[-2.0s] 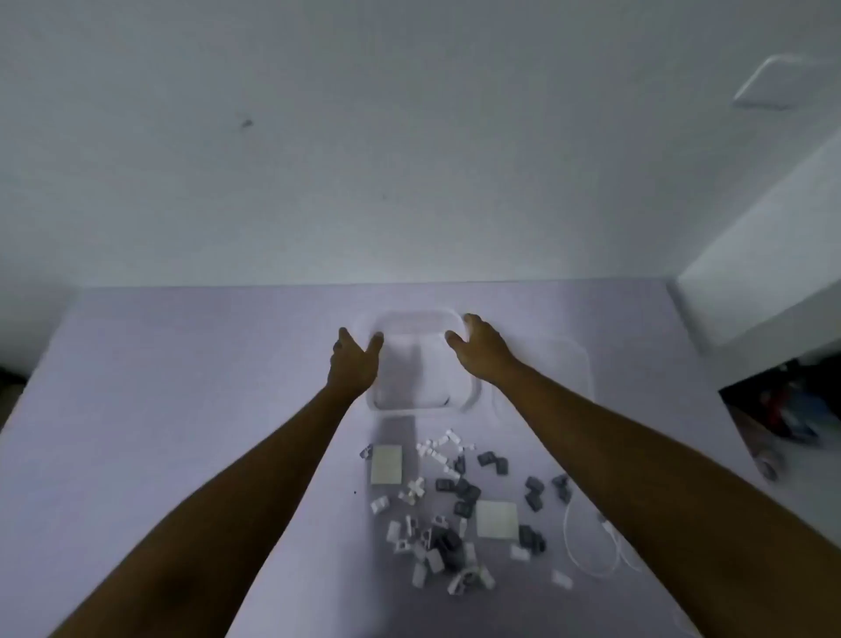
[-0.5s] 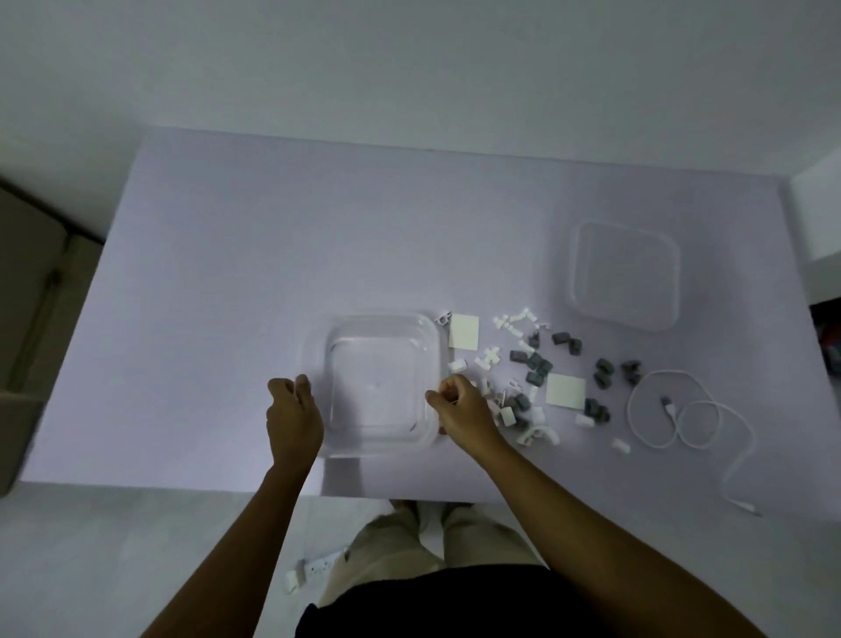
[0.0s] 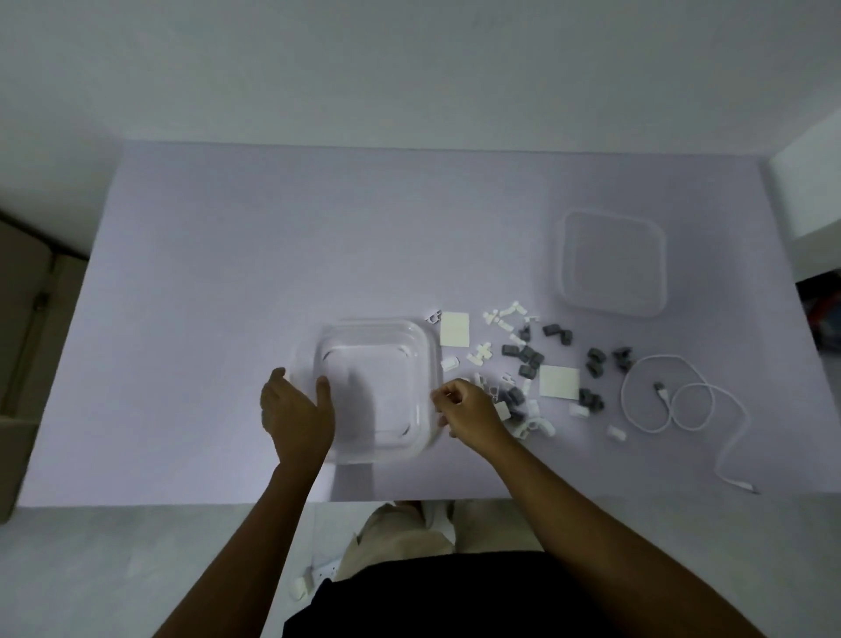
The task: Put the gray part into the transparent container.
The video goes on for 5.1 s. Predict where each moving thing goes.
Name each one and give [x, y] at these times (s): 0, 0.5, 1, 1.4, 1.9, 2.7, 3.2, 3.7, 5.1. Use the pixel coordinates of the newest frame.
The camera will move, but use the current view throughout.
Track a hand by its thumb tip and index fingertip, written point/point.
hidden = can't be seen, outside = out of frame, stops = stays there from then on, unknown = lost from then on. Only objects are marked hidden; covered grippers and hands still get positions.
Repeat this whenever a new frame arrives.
bunch of gray clips: [526, 358] [526, 358] [526, 358] [526, 350] [528, 351] [520, 347] [527, 351] [527, 349] [529, 329]
bunch of gray clips: [513, 397] [513, 397] [545, 403] [599, 385] [615, 374] [630, 376] [630, 381] [613, 362] [583, 342]
left hand: [324, 380]/[287, 376] [489, 359]/[484, 340] [521, 352]/[519, 342] [521, 340]/[524, 343] [554, 345]/[528, 344] [541, 345]/[525, 348] [544, 346]/[539, 357] [539, 335]/[544, 350] [542, 315]/[545, 331]
right hand: [435, 393]/[436, 400] [527, 409]/[517, 386] [543, 406]/[540, 392] [589, 376]/[591, 373] [594, 367]/[609, 373] [625, 366]/[630, 373] [624, 370]/[632, 370] [598, 355]/[601, 355] [573, 344]/[585, 343]

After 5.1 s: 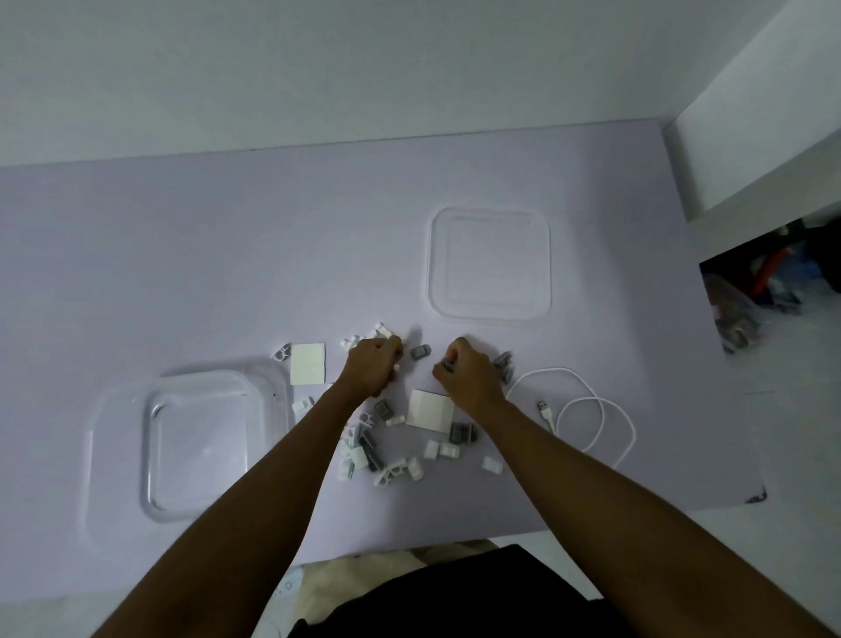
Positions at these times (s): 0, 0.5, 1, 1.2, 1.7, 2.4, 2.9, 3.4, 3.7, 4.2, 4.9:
bunch of gray clips: [386, 358] [418, 348] [420, 352] [422, 347] [412, 370] [369, 399] [305, 404] [231, 434] [173, 452] [162, 492] [107, 512]
bunch of gray clips: [452, 364] [525, 376] [507, 358] [505, 357] [522, 392] [499, 380] [394, 398] [389, 412] [315, 406] [189, 438] [161, 470]
left hand: [395, 342]/[398, 362] [415, 343]/[423, 356] [435, 358]/[414, 347] [433, 350]/[418, 351] [422, 351]/[429, 343] [380, 374]/[378, 389] [310, 380]/[306, 394] [236, 405]/[231, 424] [182, 432]/[173, 453] [163, 493]/[166, 492] [62, 472]/[72, 462]
right hand: [441, 367]/[452, 366] [521, 345]/[519, 362] [494, 359]/[509, 371] [491, 354]/[499, 369] [514, 364]/[513, 378] [481, 381]/[501, 380] [380, 404]/[393, 401] [382, 410]/[397, 412] [298, 404]/[317, 418] [164, 433]/[181, 452] [149, 477]/[155, 488]

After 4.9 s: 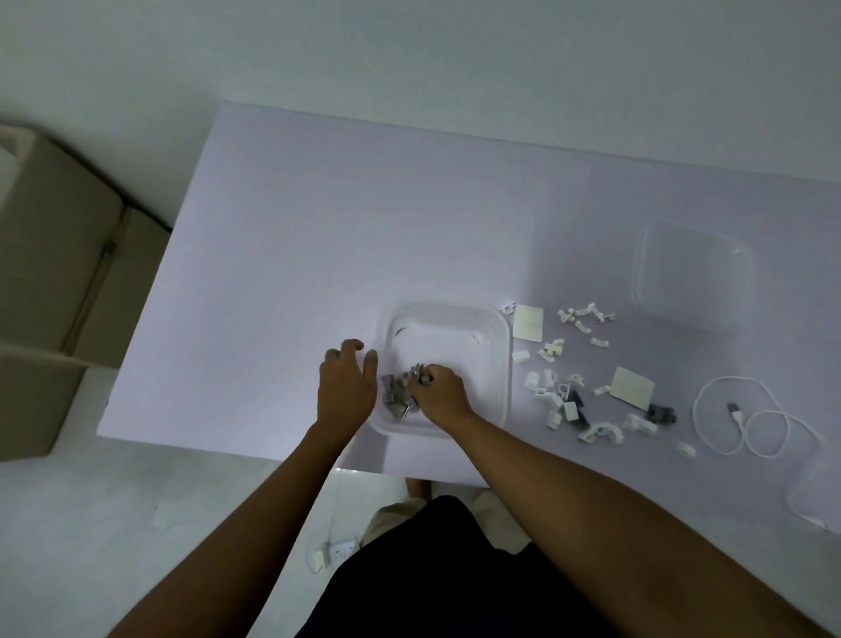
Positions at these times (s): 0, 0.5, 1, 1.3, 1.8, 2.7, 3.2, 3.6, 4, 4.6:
bunch of gray clips: [420, 376] [403, 395] hidden hidden hidden hidden hidden hidden hidden hidden
few gray clips: [577, 409] [577, 409] [577, 409] [577, 409] [576, 404] [644, 366] [518, 354] [409, 389] [411, 394] hidden
few gray clips: [661, 416] [661, 416] [661, 416] [661, 416] [660, 417] [668, 378] [569, 363] [453, 375] [426, 400] hidden
left hand: [372, 351]/[365, 349] [371, 351]/[381, 363] [470, 336]/[468, 319] [589, 411]/[591, 406] [589, 417]/[591, 413] [642, 373]/[655, 368] [513, 359]/[517, 360] [410, 394]/[406, 383] [402, 387]/[407, 378] [416, 374]/[417, 370]
right hand: [409, 379]/[415, 389] [401, 417]/[401, 379] [521, 376]/[519, 370] [634, 422]/[631, 413] [666, 422]/[668, 410] [671, 379]/[679, 367] [573, 370]/[573, 355] [453, 388]/[458, 374] [428, 416]/[428, 404] [446, 414]/[445, 397]

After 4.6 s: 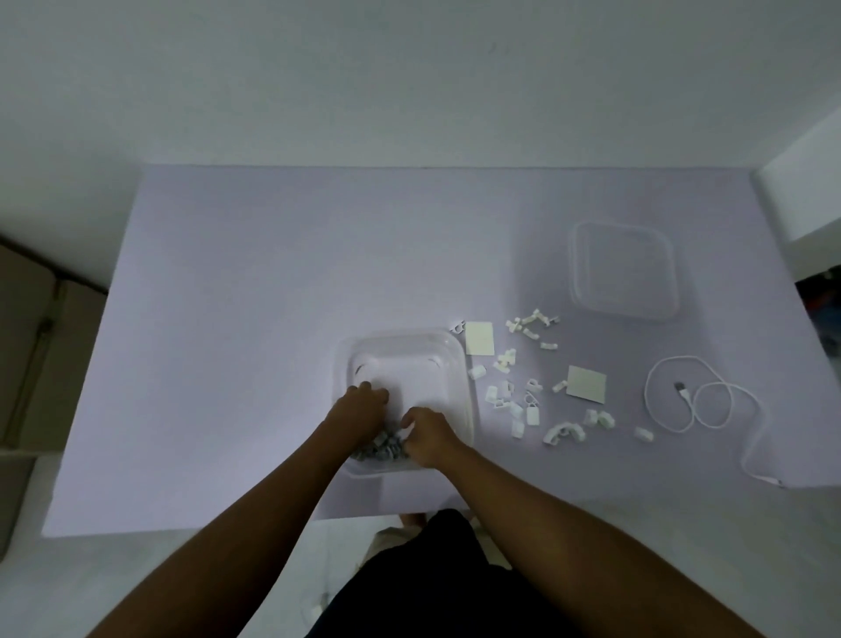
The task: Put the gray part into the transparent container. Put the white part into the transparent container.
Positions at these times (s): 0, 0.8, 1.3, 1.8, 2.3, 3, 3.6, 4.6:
bunch of white clips: [457, 326] [454, 318] [444, 322] [465, 355] [468, 368] [475, 366] [475, 369] [485, 374]
bunch of white clips: [532, 389] [512, 383] [527, 376] [597, 362] [551, 383] [616, 360] [573, 374] [597, 362]
left hand: [376, 408]/[377, 404] [473, 316]/[474, 302] [466, 319]/[463, 314] [492, 344]/[484, 344] [492, 364]/[485, 357] [504, 360]/[497, 371] [501, 353]/[503, 374] [514, 376]/[503, 378]
right hand: [412, 443]/[409, 426] [514, 395]/[500, 379] [528, 382]/[523, 371] [595, 349]/[585, 351] [543, 395]/[540, 381] [614, 341]/[605, 351] [560, 369]/[560, 375] [593, 342]/[577, 355]

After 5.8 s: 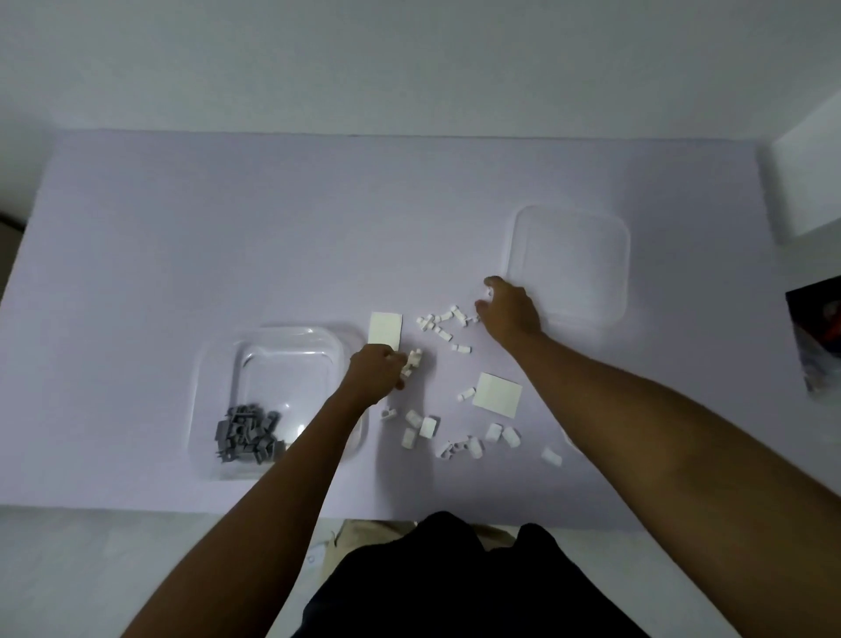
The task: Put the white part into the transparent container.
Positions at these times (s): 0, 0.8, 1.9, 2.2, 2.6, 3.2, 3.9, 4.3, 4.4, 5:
bunch of white clips: [392, 370] [396, 384] [393, 375] [387, 379] [372, 392] [367, 396] [313, 425] [321, 439] [318, 444] [301, 449]
bunch of white clips: [490, 297] [519, 355] [437, 424] [441, 423] [443, 431] [442, 416] [374, 419] [330, 413] [316, 416] [298, 430]
left hand: [399, 358]/[399, 376] [401, 388]/[409, 389] [399, 384]/[386, 385] [387, 389]/[374, 388] [370, 406]/[357, 403] [364, 410]/[347, 408] [305, 438]/[298, 433] [310, 451]/[311, 440] [302, 448]/[306, 439] [174, 412]/[198, 409]
right hand: [482, 301]/[489, 280] [514, 343]/[512, 351] [412, 439]/[429, 417] [423, 436]/[435, 415] [431, 439]/[441, 431] [424, 424]/[453, 411] [370, 404]/[361, 405] [308, 376]/[310, 399] [292, 383]/[298, 400] [288, 437]/[296, 434]

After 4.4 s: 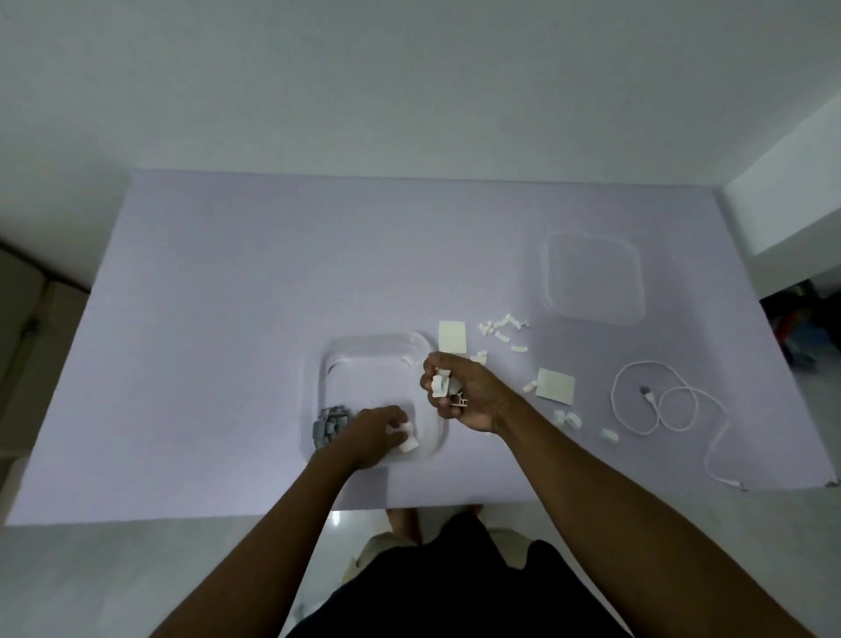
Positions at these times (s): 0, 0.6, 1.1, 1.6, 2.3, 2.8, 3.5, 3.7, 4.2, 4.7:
bunch of white clips: [406, 438] [390, 444] stops
bunch of white clips: [447, 388] [389, 425] [408, 426] stops
few white clips: hidden hidden hidden [488, 424] [498, 425] [492, 420] [502, 420] [510, 421] [507, 427] [505, 419]
few white clips: [566, 420] [566, 420] [566, 420] [565, 414] [549, 424] [565, 408] [599, 418] [610, 423] [598, 434] [580, 424]
left hand: [407, 434]/[405, 428] [294, 405]/[301, 407] [346, 353]/[334, 336] [480, 421]/[481, 397] [507, 409]/[487, 407] [497, 420]/[488, 417] [504, 417]/[510, 418] [528, 418]/[510, 436] [517, 429]/[503, 434] [509, 427]/[500, 422]
right hand: [426, 360]/[433, 374] [382, 431]/[388, 429] [423, 393]/[412, 394] [583, 422]/[567, 409] [567, 430]/[552, 414] [575, 408]/[572, 400] [602, 381]/[606, 401] [606, 400]/[614, 420] [590, 433]/[605, 429] [574, 427]/[588, 425]

